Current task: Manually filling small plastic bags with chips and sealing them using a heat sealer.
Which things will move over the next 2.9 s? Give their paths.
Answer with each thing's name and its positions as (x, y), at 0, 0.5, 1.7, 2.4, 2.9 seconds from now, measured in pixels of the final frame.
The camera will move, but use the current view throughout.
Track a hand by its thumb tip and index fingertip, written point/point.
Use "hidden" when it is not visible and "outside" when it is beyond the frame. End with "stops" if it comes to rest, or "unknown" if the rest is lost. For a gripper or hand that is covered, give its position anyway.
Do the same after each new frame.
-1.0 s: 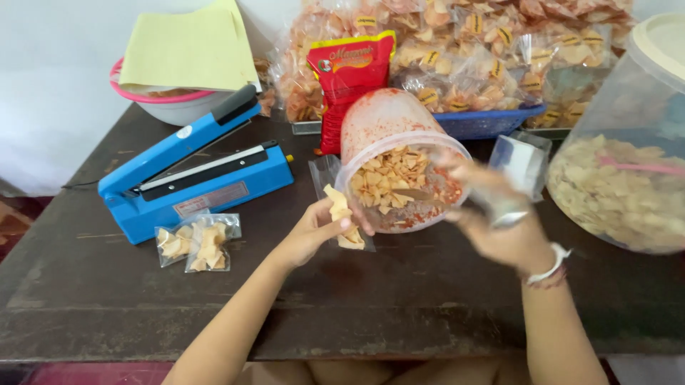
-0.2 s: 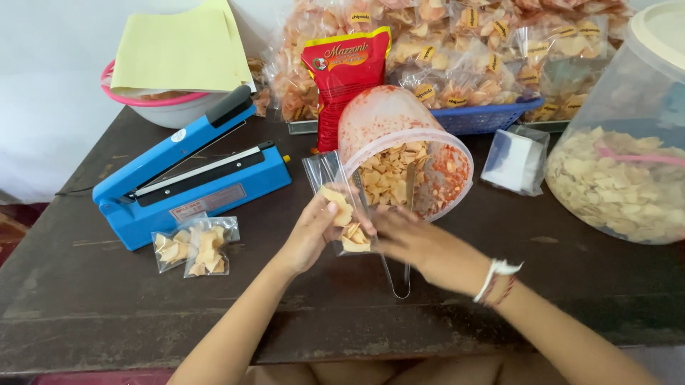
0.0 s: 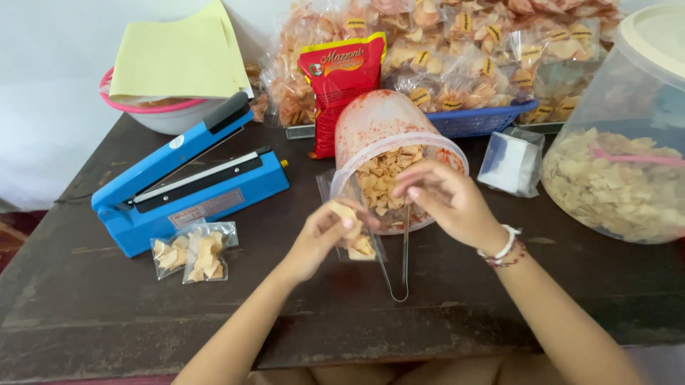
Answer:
small clear plastic bag of chips: (350, 218) (366, 225) (375, 221) (371, 226) (368, 231)
right hand: (407, 191)/(395, 172) (384, 218)/(383, 207) (399, 201)/(400, 197) (394, 207)/(394, 203) (395, 215)/(397, 190)

